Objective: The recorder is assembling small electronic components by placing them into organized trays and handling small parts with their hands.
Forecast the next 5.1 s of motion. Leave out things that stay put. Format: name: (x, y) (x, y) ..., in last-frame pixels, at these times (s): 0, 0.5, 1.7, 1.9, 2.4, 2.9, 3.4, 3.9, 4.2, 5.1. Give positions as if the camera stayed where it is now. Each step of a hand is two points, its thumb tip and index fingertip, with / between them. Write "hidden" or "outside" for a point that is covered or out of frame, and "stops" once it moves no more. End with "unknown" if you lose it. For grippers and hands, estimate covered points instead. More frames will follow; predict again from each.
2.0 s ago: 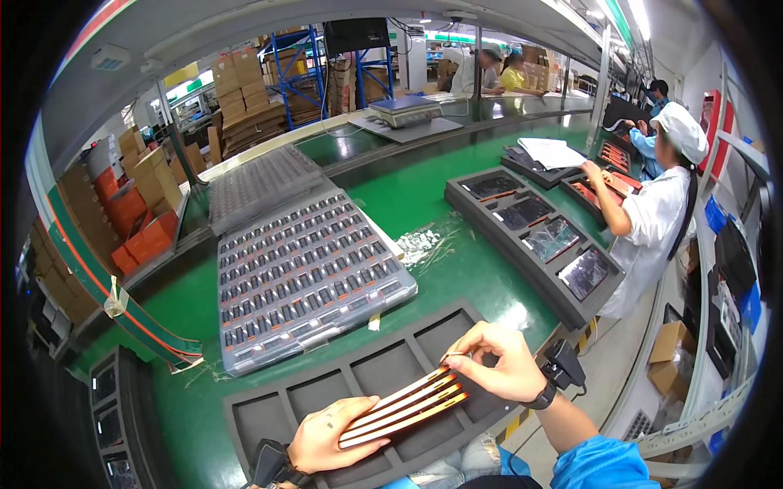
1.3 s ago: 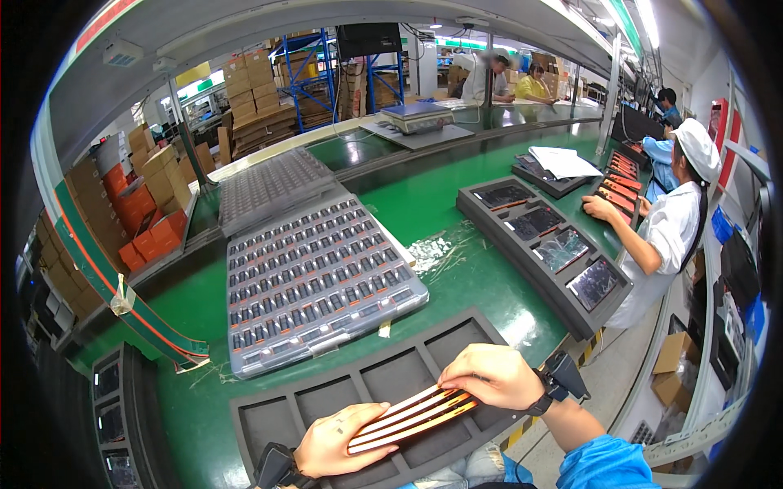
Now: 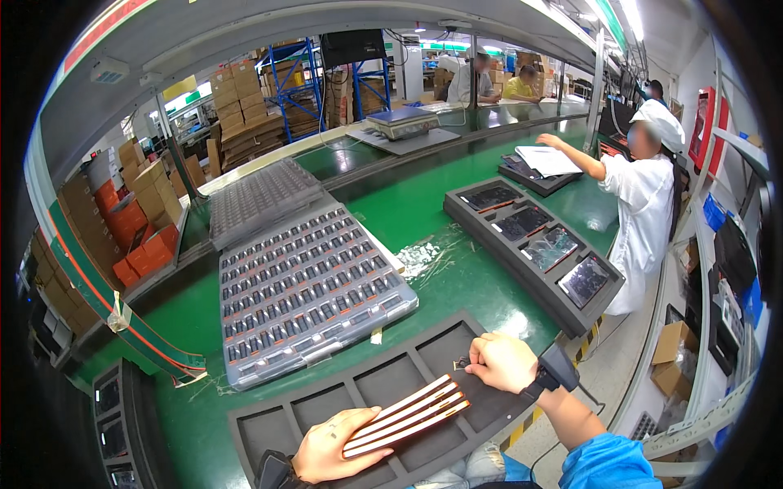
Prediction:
small SIM card tray: (460, 364) (435, 388) hidden hidden hidden hidden hidden hidden hidden hidden
small SIM card tray: hidden hidden (460, 363) (459, 365) (458, 369) (457, 369) (445, 392) hidden hidden hidden
right hand: (469, 368)/(480, 360) (443, 389)/(438, 383) (445, 421)/(445, 398) (452, 415)/(445, 385) (469, 370)/(476, 359) (474, 365)/(458, 351) (454, 389)/(447, 382) (451, 414)/(448, 401) (465, 401)/(456, 385) (479, 379)/(493, 379)

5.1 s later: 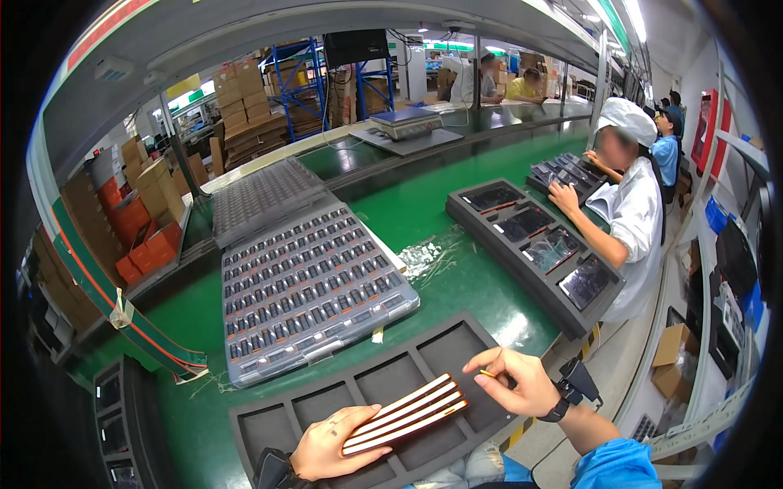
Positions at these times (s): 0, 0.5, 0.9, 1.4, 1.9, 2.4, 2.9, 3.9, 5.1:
black foam tray: (367, 402) (367, 402) (367, 402) (367, 402) (367, 402) (367, 402) (367, 402) (367, 402) (491, 244)
stack of orange-edged phones: (404, 416) (403, 416) (403, 417) (405, 411) (376, 381) (357, 402) (375, 406) (378, 415) (501, 245)
small SIM card tray: (486, 373) (449, 413) hidden hidden hidden hidden hidden hidden hidden
left hand: (389, 452)/(378, 407) (391, 452)/(379, 408) (390, 454)/(378, 409) (390, 446)/(379, 406) (389, 417)/(355, 383) (324, 407)/(336, 403) (301, 435)/(305, 430) (269, 450)/(258, 430) outside/(401, 437)
right hand: (480, 378)/(494, 379) (456, 411)/(462, 398) (456, 418)/(453, 411) (454, 425)/(452, 410) (433, 416)/(446, 363) (378, 416)/(367, 391) (441, 383)/(437, 356) (482, 383)/(478, 336) (622, 349)/(613, 341)

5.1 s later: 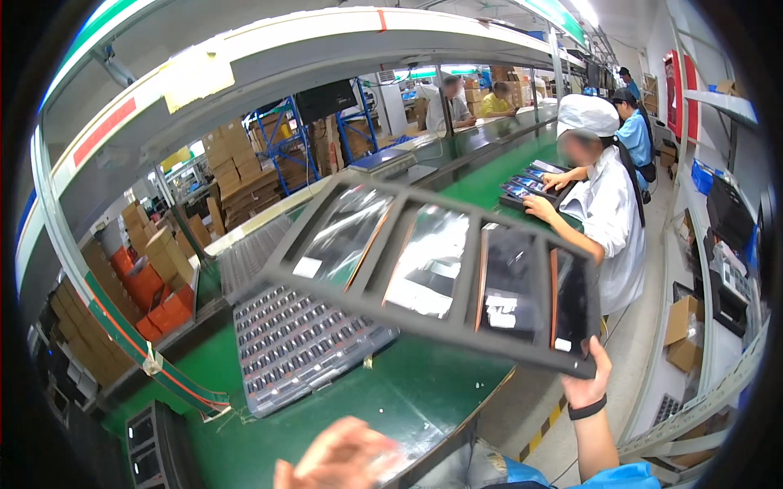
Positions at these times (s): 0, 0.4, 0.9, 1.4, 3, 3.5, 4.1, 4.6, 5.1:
black foam tray: (447, 271) (514, 259) stops
black foam tray: hidden hidden hidden hidden hidden hidden (357, 418) (373, 409) (367, 411)
stack of orange-edged phones: (453, 271) (515, 253) stops
orange-edged phone: hidden hidden hidden hidden hidden hidden (396, 407) (432, 393) (426, 383)
orange-edged phone: hidden hidden hidden hidden hidden hidden (318, 426) (374, 418) (378, 417)
orange-edged phone: hidden hidden hidden hidden hidden hidden (267, 437) (321, 431) (325, 430)
orange-edged phone: hidden hidden hidden hidden hidden hidden (234, 443) (278, 436) (276, 438)
left hand: (268, 469)/(355, 424) outside outside outside unknown
right hand: (593, 343)/(582, 337) (584, 312)/(576, 312) (573, 306)/(565, 314) (545, 348)/(540, 386) (427, 394)/(437, 399) (429, 394)/(439, 400) (462, 401)/(442, 381) (487, 373)/(480, 349) (450, 381)/(442, 369)

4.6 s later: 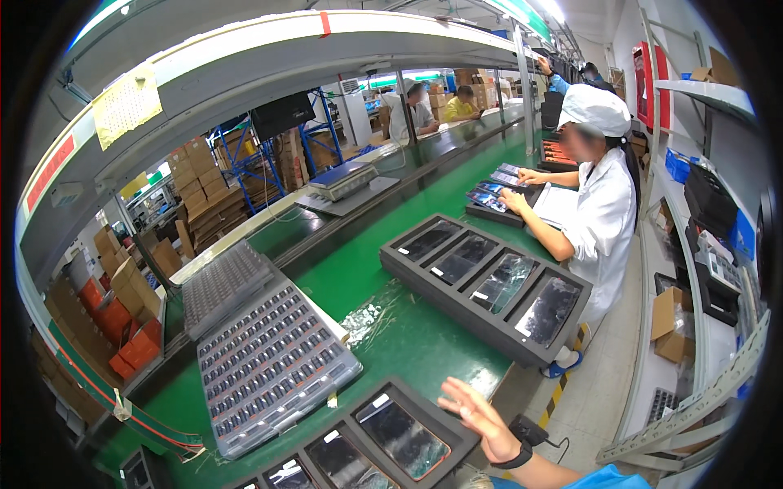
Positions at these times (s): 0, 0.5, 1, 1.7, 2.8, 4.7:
black foam tray: (343, 452) (337, 455) (328, 458) (316, 481) (318, 479) outside
orange-edged phone: (401, 435) (395, 425) (387, 432) (383, 433) (394, 429) (201, 477)
orange-edged phone: (345, 462) (349, 461) (336, 464) (340, 467) (342, 466) outside
orange-edged phone: (291, 478) (295, 478) (282, 479) outside outside outside
orange-edged phone: (248, 485) (246, 488) (239, 487) outside outside outside
left hand: outside outside outside outside (254, 480)/(247, 464) outside
right hand: (460, 412)/(452, 383) (421, 419)/(411, 406) (411, 442)/(399, 432) (422, 435)/(416, 430) (479, 432)/(475, 435) (427, 424)/(406, 391)

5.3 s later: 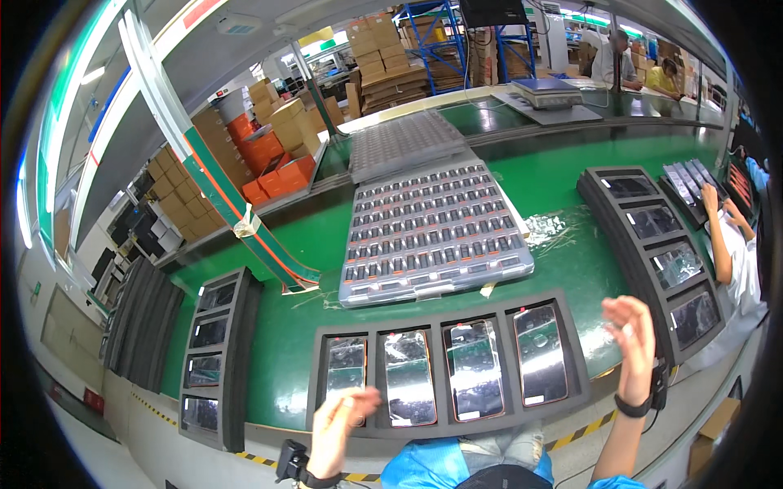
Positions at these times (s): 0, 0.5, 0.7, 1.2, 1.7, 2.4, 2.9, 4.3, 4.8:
orange-edged phone: (346, 373) (346, 379) (346, 383) (365, 366) (411, 369) (388, 329) (421, 332) (442, 337) (484, 360)
orange-edged phone: (409, 378) (409, 378) (409, 378) (409, 378) (413, 377) (397, 332) (431, 332) (447, 334) (485, 363)
orange-edged phone: (473, 369) (473, 369) (473, 369) (473, 369) (471, 366) (446, 344) (440, 345) (446, 342) (480, 377)
orange-edged phone: (540, 355) (534, 351) (530, 356) (485, 361) (462, 365) (463, 340) (456, 343) (454, 336) (484, 377)
left hand: (357, 407)/(369, 397) (330, 385)/(323, 367) (341, 391)/(327, 375) (376, 386)/(353, 365) (407, 402)/(388, 362) (402, 384)/(391, 363) (452, 373)/(433, 344) (455, 356)/(447, 334) (461, 394)/(469, 352)
right hand: (619, 332)/(617, 298) (549, 371)/(562, 335) (535, 383)/(544, 348) (486, 391)/(499, 357) (467, 387)/(486, 356) (464, 390)/(483, 336) (449, 386)/(477, 338) (454, 374)/(482, 325) (513, 342)/(487, 332)

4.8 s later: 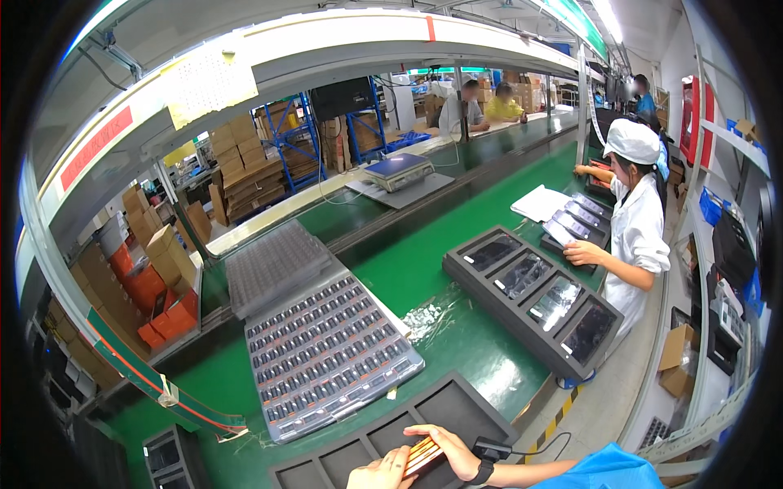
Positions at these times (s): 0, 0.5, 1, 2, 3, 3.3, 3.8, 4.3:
orange-edged phone: (417, 450) (400, 464) (413, 445) (429, 438) (434, 435) stops
orange-edged phone: (420, 454) (402, 468) (415, 450) (432, 443) stops
orange-edged phone: (422, 457) (405, 471) (416, 455) (431, 448) stops
orange-edged phone: (425, 461) (407, 476) (422, 460) (439, 451) stops
left hand: (414, 478)/(402, 448) (402, 488)/(384, 464) (403, 474)/(395, 451) (423, 455)/(422, 440) (425, 462)/(424, 433) (422, 454)/(422, 436) stops
right hand: (433, 429)/(409, 426) (419, 443)/(411, 443) (446, 420)/(427, 431) (402, 342)/(413, 339) (386, 356)/(400, 350) (388, 356)/(403, 343) (374, 364)/(389, 359) (376, 360)/(388, 353)

